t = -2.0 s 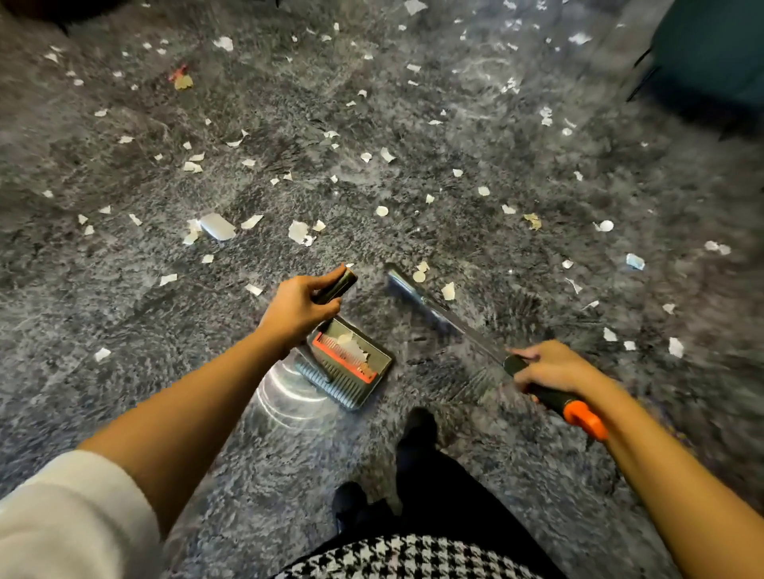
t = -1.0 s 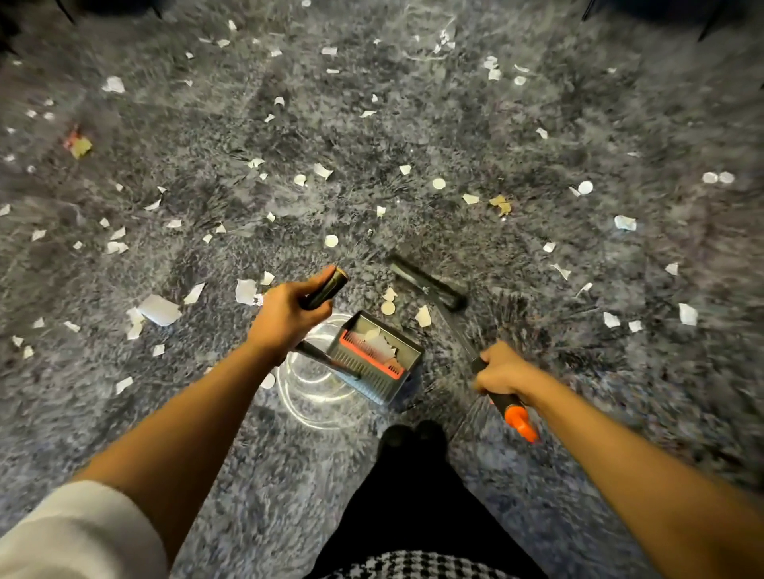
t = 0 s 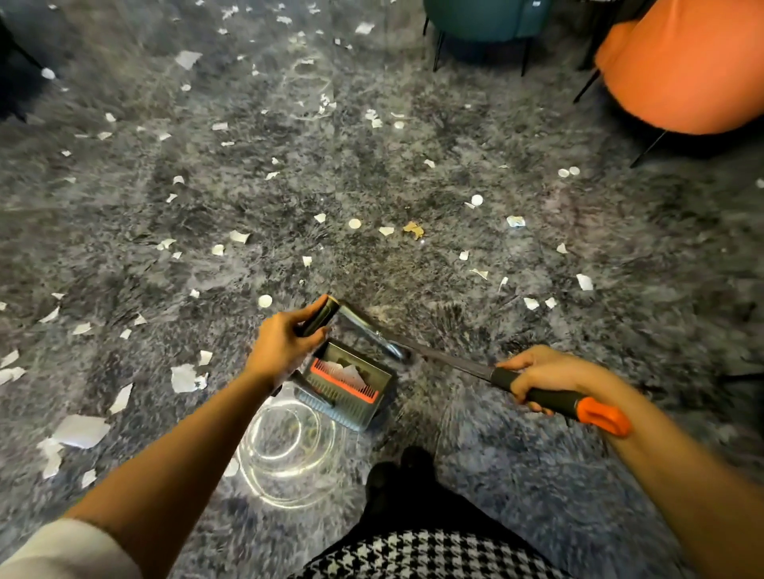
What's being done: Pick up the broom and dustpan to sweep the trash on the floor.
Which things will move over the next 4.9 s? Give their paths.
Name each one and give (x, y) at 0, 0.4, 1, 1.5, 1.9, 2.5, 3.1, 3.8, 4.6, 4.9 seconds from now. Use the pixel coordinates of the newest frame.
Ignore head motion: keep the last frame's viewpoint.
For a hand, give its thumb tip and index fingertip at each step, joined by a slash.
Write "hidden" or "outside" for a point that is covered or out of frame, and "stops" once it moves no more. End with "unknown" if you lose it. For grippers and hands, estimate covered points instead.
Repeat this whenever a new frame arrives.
broom with orange-tipped handle: (466, 364) (576, 319) (722, 211) (671, 219) (647, 221) (664, 201) (631, 150) (591, 173) (623, 169) (665, 153)
long-handled dustpan with orange comb: (344, 386) (444, 301) (586, 200) (591, 190) (580, 194) (565, 190) (530, 165) (529, 159) (533, 162) (578, 127)
blue-white wrapper: (516, 221) (516, 221) (516, 221) (516, 221) (516, 221) (516, 221) (516, 221) (548, 148) hidden hidden
white paper scrap: (585, 282) (585, 282) (585, 282) (652, 185) hidden hidden hidden hidden hidden hidden
white paper scrap: (531, 303) (531, 303) (531, 303) (531, 303) (616, 196) hidden hidden hidden hidden hidden
left hand: (329, 327)/(326, 293) (443, 253)/(450, 222) (571, 174)/(579, 160) (577, 152)/(585, 138) (583, 154)/(589, 142) (563, 151)/(565, 141) (514, 136)/(513, 117) (513, 129)/(513, 109) (530, 117)/(529, 98) (574, 92)/(578, 71)
right hand: (519, 398)/(492, 374) (620, 360)/(600, 336) (732, 240)/(737, 232) (678, 255)/(680, 249) (670, 249)/(661, 249) (697, 221)/(673, 219) (644, 174)/(646, 169) (615, 198)/(614, 195) (669, 183)/(645, 181) (692, 171)/(678, 174)

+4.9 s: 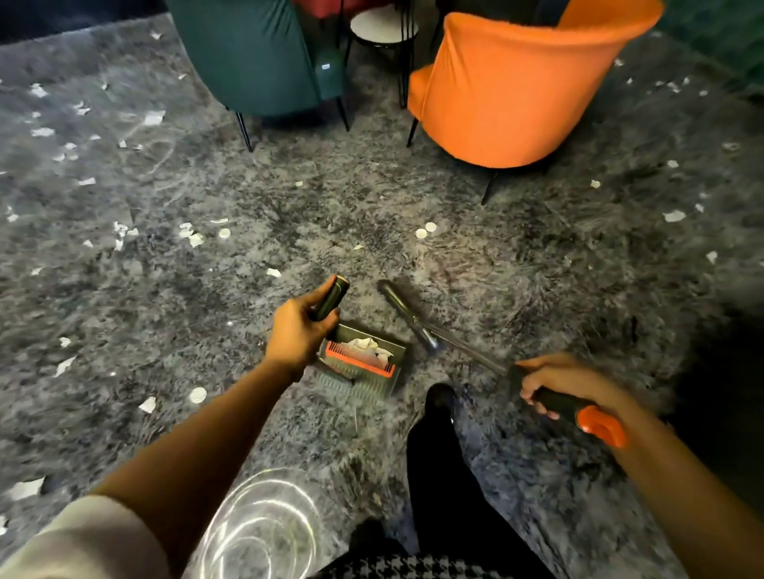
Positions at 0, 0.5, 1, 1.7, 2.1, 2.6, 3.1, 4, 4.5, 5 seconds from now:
broom with orange-tipped handle: (483, 358) (532, 210) (500, 141) (476, 149) (494, 137) (458, 154) (473, 143) (458, 141) (474, 137) (469, 158)
long-handled dustpan with orange comb: (358, 363) (437, 217) (427, 145) (424, 137) (424, 139) (416, 136) stops
white round disc: (431, 227) (431, 227) (431, 227) (431, 227) (431, 227) (431, 227) (431, 227) (431, 227) (421, 205) (426, 171)
left hand: (334, 312)/(330, 277) (408, 170)/(404, 146) (413, 112)/(415, 100) (414, 99)/(415, 92) stops
right hand: (523, 398)/(509, 387) (552, 231)/(552, 225) (515, 162)/(515, 158) (503, 164)/(495, 165) (518, 153)/(510, 158) (467, 178)/(468, 176) (504, 151)/(490, 150) (470, 156)/(464, 160) (497, 148)/(486, 148) (493, 172)/(484, 176)

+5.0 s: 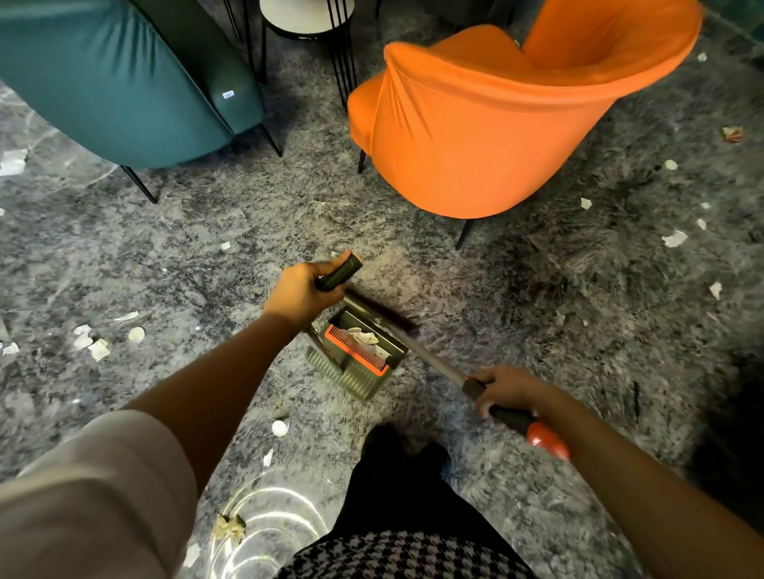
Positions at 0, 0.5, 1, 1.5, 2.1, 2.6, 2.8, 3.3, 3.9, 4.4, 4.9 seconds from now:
broom with orange-tipped handle: (442, 367) (456, 347) (463, 392) (491, 389) (478, 415) (503, 397) (499, 370) (491, 354) (517, 345) (517, 395) (522, 441)
long-handled dustpan with orange comb: (356, 355) (356, 353) (352, 359) (362, 361) (359, 368) (356, 373) (350, 375) (371, 358) (416, 407) (428, 455) (428, 465)
left hand: (339, 288)/(340, 259) (334, 291)/(337, 261) (354, 277)/(357, 253) (366, 266)/(371, 235) (369, 270)/(376, 241) (359, 283)/(365, 252) (344, 292)/(348, 264) (337, 322)/(339, 295) (371, 398)/(358, 358) (365, 422)/(345, 383) (359, 420)/(339, 382)
right hand: (483, 413)/(467, 399) (504, 406)/(484, 377) (494, 452)/(485, 438) (561, 456)/(524, 414) (532, 484)/(519, 453) (575, 470)/(535, 413) (552, 437)/(523, 388) (518, 395)/(520, 395) (551, 379)/(547, 381) (550, 431)/(529, 402) (585, 473)/(543, 439)

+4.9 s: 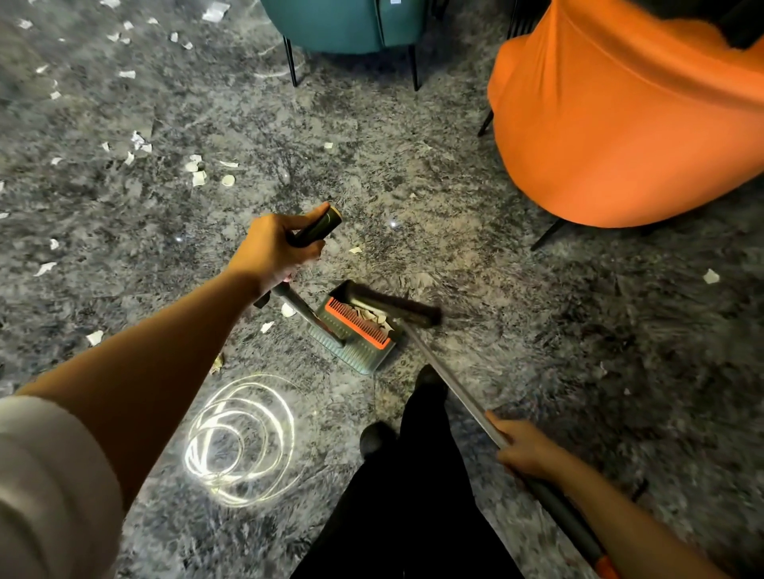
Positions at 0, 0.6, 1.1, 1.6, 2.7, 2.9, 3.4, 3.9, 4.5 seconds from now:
broom with orange-tipped handle: (466, 399) (474, 355) (445, 262) (429, 194) (83, 415) (88, 407) (140, 271) (121, 317) (93, 341)
long-handled dustpan with orange comb: (356, 328) (345, 326) (312, 309) (285, 313) (7, 551) outside outside outside outside
crumpled yellow scrap: (217, 363) (217, 363) (217, 363) hidden (169, 381) (161, 380) (161, 380) (161, 380) hidden
white round disc: (288, 309) (288, 309) (288, 309) (288, 309) (185, 393) (170, 402) (170, 402) (170, 402) hidden
left hand: (318, 248)/(320, 208) (314, 259)/(316, 217) (267, 255)/(258, 216) (208, 298)/(178, 260) outside outside outside outside outside
right hand: (506, 456)/(487, 411) (502, 396)/(482, 356) (484, 288)/(488, 282) (449, 224)/(451, 220) (134, 410)/(111, 408) (146, 408)/(121, 407) (192, 288)/(184, 290) (171, 321)/(169, 321) (132, 299)/(120, 310)

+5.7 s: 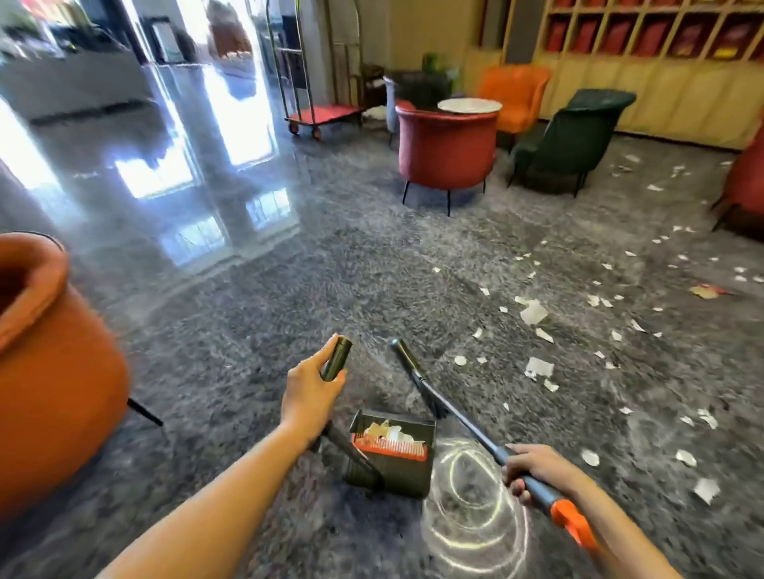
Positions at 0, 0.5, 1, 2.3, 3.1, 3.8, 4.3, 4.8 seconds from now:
broom with orange-tipped handle: (472, 427) (303, 255) (191, 172) outside outside outside outside outside
long-handled dustpan with orange comb: (389, 452) (247, 291) (159, 195) outside outside outside outside outside
crumpled yellow scrap: (377, 430) (263, 332) (172, 268) outside outside outside outside outside
left hand: (344, 372)/(335, 332) (209, 240)/(192, 223) (120, 169)/(98, 160) outside outside outside outside outside
right hand: (508, 482)/(498, 464) (318, 265)/(311, 256) (212, 179)/(206, 172) outside outside outside outside outside

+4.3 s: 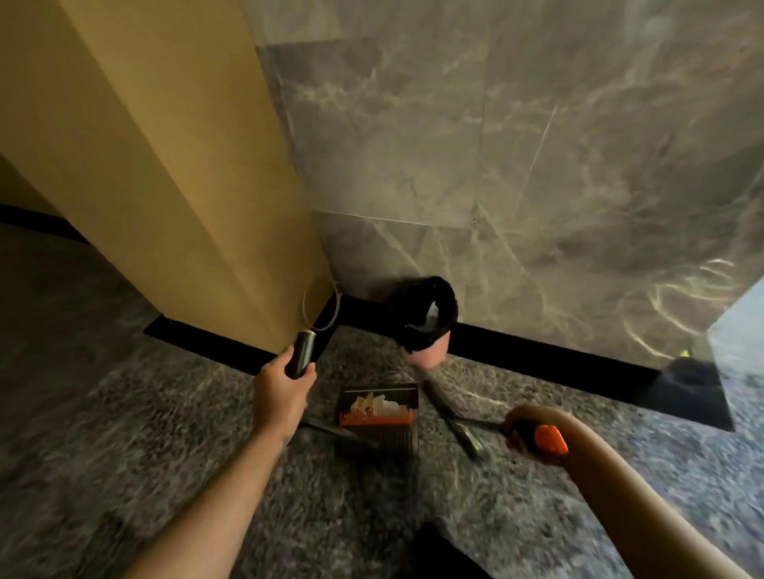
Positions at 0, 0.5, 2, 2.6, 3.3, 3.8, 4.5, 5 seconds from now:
broom with orange-tipped handle: (483, 424) (391, 377) (383, 412) (371, 350) (377, 356) (384, 365) (375, 349) (427, 441)
long-handled dustpan with orange comb: (377, 420) (311, 354) (321, 258) (324, 256) (331, 256) (331, 261) (259, 311) (305, 353)
crumpled yellow scrap: (363, 405) (309, 337) hidden hidden hidden hidden hidden hidden
left hand: (310, 358)/(295, 337) (281, 288)/(285, 276) (322, 331)/(358, 328) (314, 335)/(349, 354) (321, 331)/(358, 338) (322, 323)/(357, 323) (258, 215)/(260, 187) (350, 247)/(364, 220)
right hand: (505, 427)/(511, 431) (408, 390)/(401, 388) (386, 444)/(379, 441) (353, 398)/(377, 376) (364, 397)/(380, 375) (369, 410)/(390, 385) (356, 406)/(382, 376) (403, 504)/(425, 478)

